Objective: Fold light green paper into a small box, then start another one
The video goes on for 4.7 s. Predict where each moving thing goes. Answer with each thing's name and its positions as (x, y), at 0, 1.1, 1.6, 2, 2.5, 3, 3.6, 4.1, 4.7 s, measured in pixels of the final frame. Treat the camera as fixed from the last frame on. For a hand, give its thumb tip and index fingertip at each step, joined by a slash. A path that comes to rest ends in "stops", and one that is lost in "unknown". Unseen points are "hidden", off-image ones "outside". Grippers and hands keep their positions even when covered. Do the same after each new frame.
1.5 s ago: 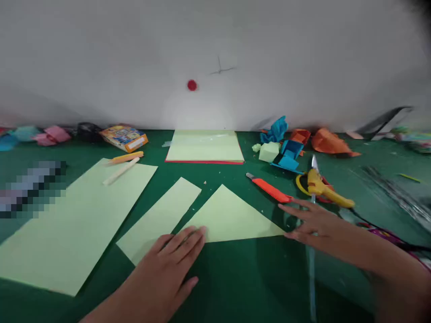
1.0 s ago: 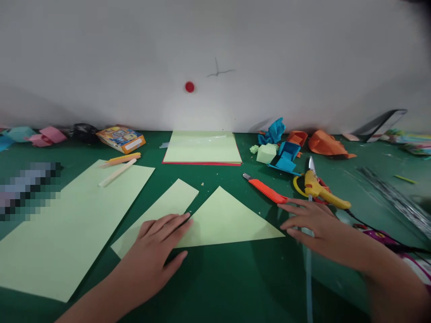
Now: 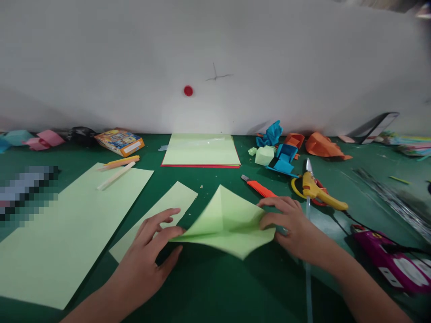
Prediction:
light green square paper: (223, 224) (228, 210) (225, 210) (223, 213) (227, 220) (251, 251) (229, 231) (231, 244) (222, 231)
left hand: (172, 241)/(182, 236) (183, 265)/(206, 247) (176, 246)/(199, 238) (166, 229)/(184, 218) (163, 232)/(178, 219) (174, 243)/(179, 243) (178, 236)/(173, 245) (188, 242)/(182, 249) (173, 230)/(163, 195)
right hand: (276, 228)/(264, 232) (258, 225)/(247, 219) (263, 233)/(245, 228) (271, 246)/(241, 227) (286, 263)/(260, 244) unknown

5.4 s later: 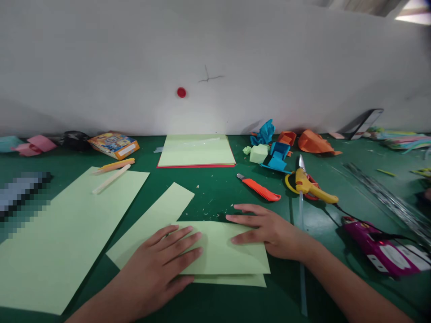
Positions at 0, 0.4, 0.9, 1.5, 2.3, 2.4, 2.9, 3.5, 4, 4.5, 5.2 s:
light green square paper: (219, 251) (218, 246) (215, 217) (215, 217) (214, 218) (214, 218) (213, 219) (213, 219) (212, 219) (208, 220) (213, 219)
left hand: (187, 274)/(202, 254) (188, 270)/(206, 252) (201, 240)/(206, 225) (194, 231)/(204, 229) (187, 228)/(198, 229) (187, 228)/(197, 229) (188, 228)/(196, 227) (189, 228)/(197, 222) (190, 231)/(196, 208) (190, 233)/(200, 214) (190, 234)/(201, 213)
right hand: (260, 232)/(231, 241) (270, 237)/(241, 239) (241, 241)/(225, 230) (246, 234)/(228, 236) (246, 237)/(228, 238) (246, 238)/(228, 239) (248, 238)/(228, 241) (247, 237)/(226, 239) (244, 237)/(227, 240) (205, 225)/(192, 206) (258, 211)/(242, 194)

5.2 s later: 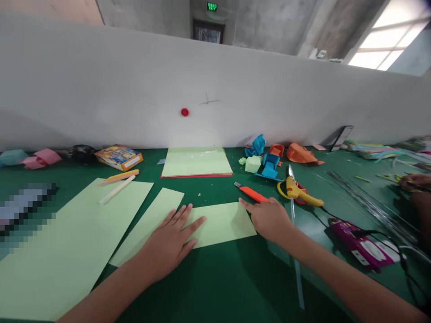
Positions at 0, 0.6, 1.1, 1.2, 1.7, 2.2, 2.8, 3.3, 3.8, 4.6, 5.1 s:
light green square paper: (215, 224) (216, 224) (218, 227) (219, 230) (218, 254) (219, 222) (224, 226) (221, 231) (224, 235) stops
left hand: (196, 238)/(205, 218) (198, 251)/(203, 219) (192, 245)/(202, 215) (185, 241)/(201, 214) (190, 218)/(190, 216) (188, 225)/(199, 206) (191, 221)/(191, 210) (187, 217)/(190, 215) (189, 248)/(195, 234) (200, 265)/(207, 243) (200, 262)/(213, 232)
right hand: (256, 215)/(241, 201) (252, 212)/(240, 200) (252, 211)/(241, 203) (253, 211)/(241, 205) (246, 244)/(235, 234) (242, 217)/(237, 218) (243, 219)/(240, 214) (245, 213)/(239, 214) (246, 215)/(238, 216) (253, 217)/(233, 220) (252, 223)/(236, 223)

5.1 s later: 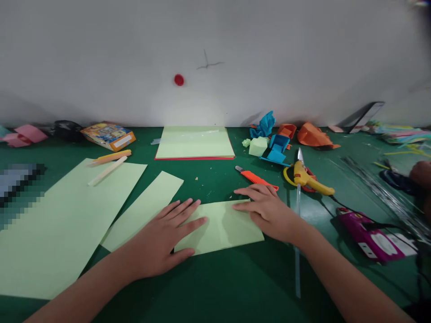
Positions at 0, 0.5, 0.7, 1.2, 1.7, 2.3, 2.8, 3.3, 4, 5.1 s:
light green square paper: (219, 225) (214, 227) (213, 227) (212, 227) (213, 228) (212, 229) (204, 229) (205, 230) (215, 226) (218, 228)
left hand: (193, 249)/(207, 220) (193, 253)/(207, 221) (192, 252)/(207, 219) (192, 247)/(206, 218) (188, 234)/(203, 213) (188, 233)/(197, 211) (187, 232)/(183, 205) (188, 238)/(181, 207) (186, 240)/(182, 206) (179, 257)/(189, 207)
right hand: (250, 211)/(232, 210) (234, 236)/(213, 233) (235, 237)/(214, 234) (237, 234)/(216, 237) (240, 232)/(218, 237) (237, 229)/(218, 236) (202, 239)/(196, 208) (201, 232)/(196, 209) (268, 215)/(249, 200) (247, 203)/(248, 204)

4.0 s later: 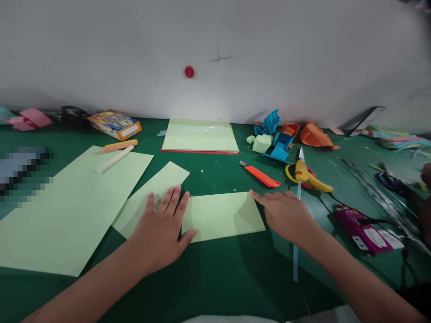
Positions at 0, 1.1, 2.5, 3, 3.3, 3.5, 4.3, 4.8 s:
light green square paper: (220, 215) (223, 216) (224, 202) (222, 184) (219, 183) stops
left hand: (192, 226)/(188, 195) (186, 241)/(197, 195) (178, 202)/(183, 171) (210, 224)/(223, 203) (209, 219)/(222, 210) (212, 220)/(226, 209) (210, 215)/(224, 206) (208, 216)/(220, 209)
right hand: (270, 207)/(252, 193) (251, 195)/(251, 197) (262, 183)/(252, 171) (256, 183)/(248, 176) (248, 195)/(233, 191) (250, 194)/(237, 190) (231, 210)/(236, 216) (231, 202)/(233, 206)

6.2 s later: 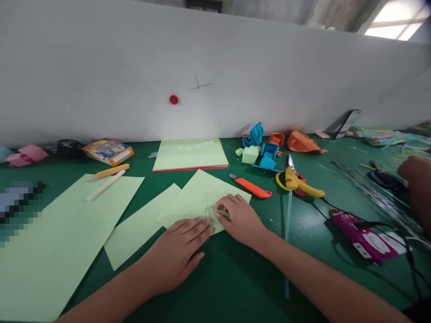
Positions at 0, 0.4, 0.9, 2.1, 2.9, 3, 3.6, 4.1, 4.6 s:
left hand: (202, 251)/(217, 230) (198, 259)/(214, 231) (172, 251)/(195, 244) (189, 247)/(197, 248) (188, 247)/(203, 239) stops
right hand: (219, 214)/(218, 211) (219, 214)/(218, 212) (218, 214)/(218, 212) (212, 250)/(200, 244) (245, 230)/(237, 233) (240, 233)/(232, 234) (251, 228)/(239, 233) (229, 252)/(213, 246) (219, 246)/(215, 247)

